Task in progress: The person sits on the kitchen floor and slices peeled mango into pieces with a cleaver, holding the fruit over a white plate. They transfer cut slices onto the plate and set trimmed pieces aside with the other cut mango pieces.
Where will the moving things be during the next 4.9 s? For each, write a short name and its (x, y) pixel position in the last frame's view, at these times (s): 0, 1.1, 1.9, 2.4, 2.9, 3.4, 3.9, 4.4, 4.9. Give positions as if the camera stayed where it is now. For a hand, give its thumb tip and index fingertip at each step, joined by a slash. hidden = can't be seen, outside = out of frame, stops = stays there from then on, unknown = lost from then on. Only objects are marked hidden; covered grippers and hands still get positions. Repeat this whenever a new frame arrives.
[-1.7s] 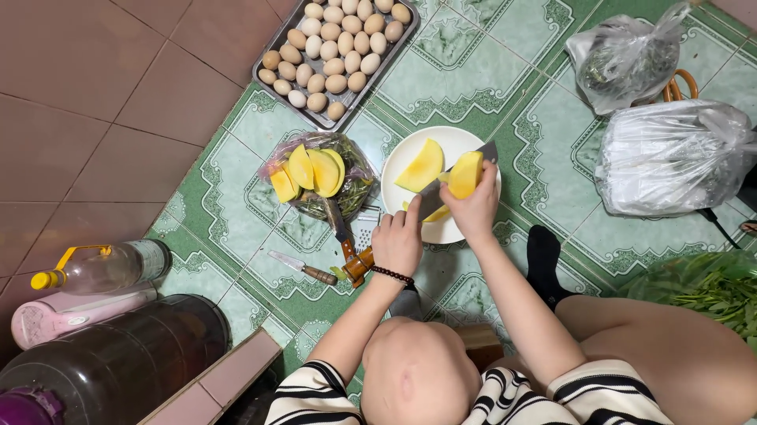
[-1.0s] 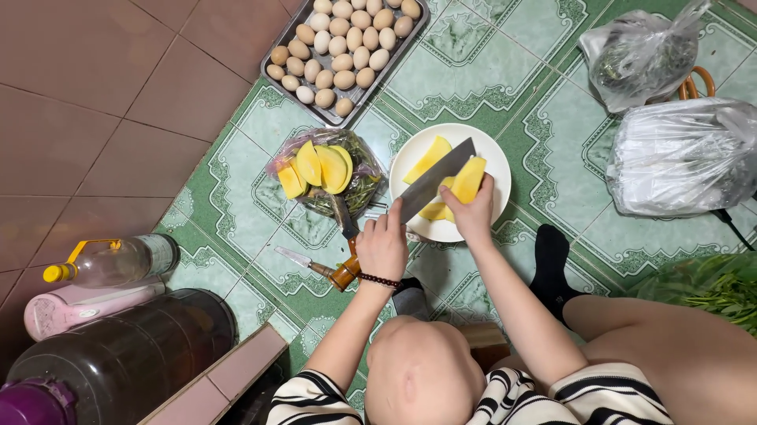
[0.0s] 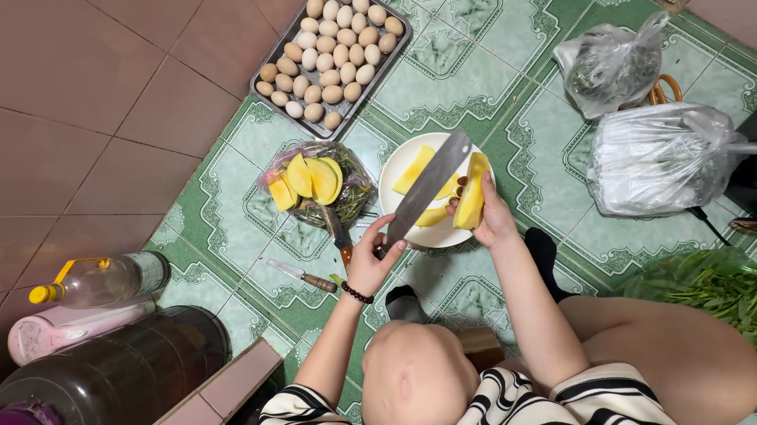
steel cleaver with wooden handle: (420, 197) (452, 222) (379, 143) (443, 201) (431, 243) (441, 241) (438, 237) (448, 225) (455, 215)
large peeled mango: (472, 192) (480, 173) (437, 207) (449, 226) (452, 208) (452, 210) (450, 200) (447, 208) (451, 215)
left hand: (404, 244)/(393, 218) (429, 265)/(423, 231) (411, 198)/(379, 162) (409, 240)/(401, 197) (397, 276)/(402, 244) (406, 271)/(410, 236) (412, 266)/(414, 231) (422, 255)/(424, 220) (431, 246)/(430, 213)
right hand: (489, 173)/(462, 179) (507, 173)/(481, 157) (463, 207)/(454, 194) (441, 232)/(436, 204) (452, 222)/(454, 180) (476, 221)/(453, 213) (478, 191)/(453, 172) (466, 195)/(434, 186) (463, 201)/(438, 202)

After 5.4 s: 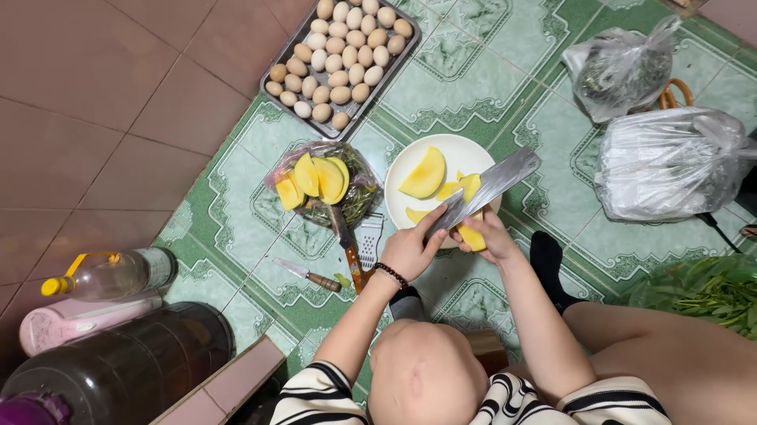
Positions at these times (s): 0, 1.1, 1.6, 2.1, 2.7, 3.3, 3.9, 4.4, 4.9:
steel cleaver with wooden handle: (467, 203) (451, 201) (439, 205) (432, 212) (436, 214) (441, 219) (422, 208) (497, 230) (447, 188)
large peeled mango: (471, 215) (484, 202) (485, 195) (481, 187) (482, 187) (462, 174) (498, 183) (470, 196) (475, 197)
curved mango slice: (416, 215) (416, 215) (416, 215) (416, 215) (416, 215) (416, 215) (446, 213) (434, 228) (434, 228)
left hand: (442, 234)/(442, 207) (429, 235)/(428, 217) (428, 237)/(420, 206) (414, 240)/(424, 207) (422, 241)/(428, 208) (434, 242)/(432, 211) (412, 250)/(385, 208) (468, 263)/(449, 198) (437, 234)/(422, 191)
right hand: (466, 219)/(464, 194) (465, 213)/(485, 193) (449, 202)/(491, 185) (454, 195)/(479, 183) (460, 199)/(483, 181) (448, 191)/(469, 166) (484, 191)/(494, 153) (472, 208)/(472, 169) (509, 179)/(471, 167)

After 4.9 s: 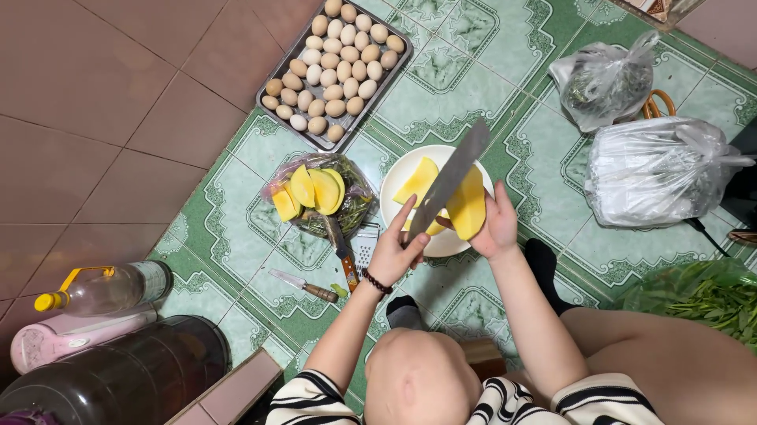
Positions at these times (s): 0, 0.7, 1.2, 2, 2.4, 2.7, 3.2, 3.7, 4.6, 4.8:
steel cleaver with wooden handle: (439, 194) (467, 255) (484, 266) (493, 277) (504, 267) (511, 260) (492, 245) (483, 227) (459, 233) (461, 233)
large peeled mango: (466, 202) (470, 194) (466, 207) (456, 225) (465, 218) (477, 211) (485, 196) (467, 195) (441, 207) (443, 208)
left hand: (430, 238)/(414, 197) (441, 284)/(434, 235) (455, 292)/(452, 241) (465, 295)/(464, 233) (473, 296)/(463, 227) (479, 291)/(463, 223) (468, 281)/(442, 214) (463, 266)/(412, 199) (438, 268)/(409, 200) (440, 267)/(411, 202)
right hand: (499, 183)/(461, 173) (497, 168)/(459, 157) (481, 175)/(442, 176) (455, 201)/(430, 199) (471, 193)/(447, 182) (495, 192)/(477, 170) (529, 169)/(500, 160) (515, 188)/(488, 168) (457, 235)/(441, 189) (456, 248)/(443, 193)

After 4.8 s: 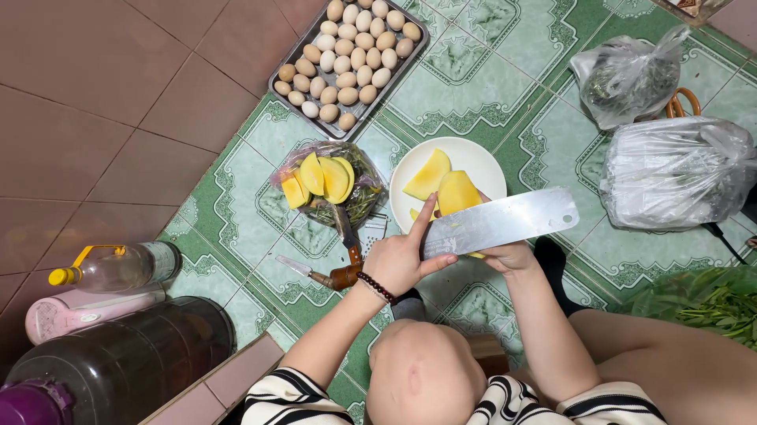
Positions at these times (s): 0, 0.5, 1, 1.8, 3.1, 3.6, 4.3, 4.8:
steel cleaver with wooden handle: (479, 228) (477, 229) (494, 214) (482, 193) (444, 196) (454, 199) (498, 228) (499, 221)
large peeled mango: (460, 202) (455, 211) (473, 225) (478, 226) (497, 220) (493, 207) (489, 213) (482, 229)
left hand: (455, 262)/(429, 194) (450, 263)/(427, 196) (468, 253)/(446, 193) (468, 225)/(458, 196) (435, 214)/(434, 200) (441, 228)/(434, 199) (471, 259)/(463, 208) (474, 251)/(461, 198)
right hand: (473, 243)/(460, 187) (468, 243)/(466, 212) (467, 252)/(477, 211) (470, 247)/(479, 206) (514, 212)/(484, 203) (517, 199)/(487, 188) (515, 204)/(486, 196) (501, 214)/(483, 207)

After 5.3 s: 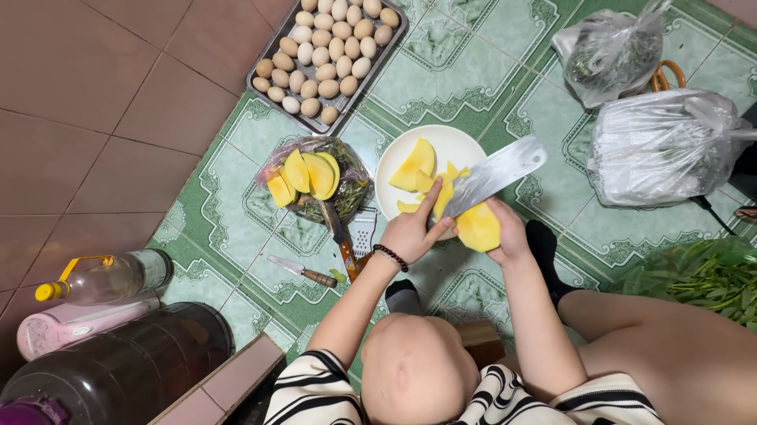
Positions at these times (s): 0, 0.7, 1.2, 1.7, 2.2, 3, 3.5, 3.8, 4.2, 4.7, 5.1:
steel cleaver with wooden handle: (475, 188) (433, 172) (438, 175) (440, 180) (445, 180) (442, 181) (416, 142) (459, 170) (474, 233) (465, 219) (465, 225)
large peeled mango: (478, 226) (482, 203) (485, 195) (496, 186) (500, 186) (501, 181) (463, 203) (467, 210) (463, 204) stops
left hand: (452, 223)/(438, 179) (421, 193)/(421, 179) (425, 198)/(425, 200) (424, 206)/(428, 199) (432, 208)/(429, 202) (437, 213)/(416, 186) (442, 190)/(402, 149) (441, 214)/(412, 163) (445, 258)/(428, 196) (441, 251)/(425, 194) (439, 254)/(425, 198)
right hand: (488, 196)/(464, 194) (503, 186)/(470, 182) (500, 184)/(483, 181) (508, 184)/(499, 178) (513, 184)/(505, 179) (518, 182)/(510, 177) (489, 204)/(471, 189) (461, 214)/(462, 184) (493, 230)/(468, 178) (486, 200)/(461, 193) (470, 205)/(463, 178)

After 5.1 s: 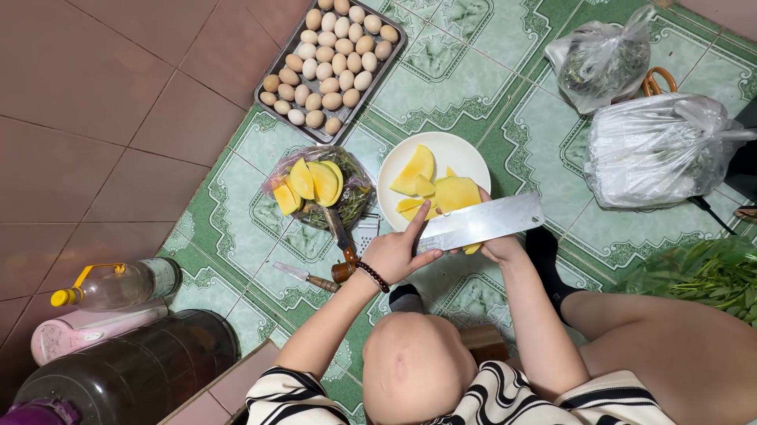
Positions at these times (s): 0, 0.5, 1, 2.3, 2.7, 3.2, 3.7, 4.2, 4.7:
steel cleaver with wooden handle: (464, 227) (476, 228) (474, 229) (472, 190) (430, 188) (428, 191) (432, 187) (433, 182) (493, 226)
large peeled mango: (460, 207) (462, 209) (462, 214) (469, 235) (468, 225) (489, 210) (483, 209) (481, 210) (475, 213)
thin mango slice: hidden hidden hidden (444, 198) (428, 204) (413, 211) (405, 206) stops
left hand: (439, 255)/(424, 201) (451, 255)/(430, 193) (449, 256)/(426, 192) (454, 234)/(434, 190) (420, 207)/(429, 208) (424, 215)/(419, 200) (424, 213)/(420, 187) (425, 207)/(410, 186) (465, 257)/(439, 189)
right hand: (469, 206)/(461, 181) (500, 210)/(468, 206) (479, 211)/(457, 182) (460, 241)/(463, 192) (476, 241)/(461, 190) (503, 205)/(486, 174) (491, 207)/(480, 175) (487, 210)/(479, 175) (499, 205)/(475, 180)

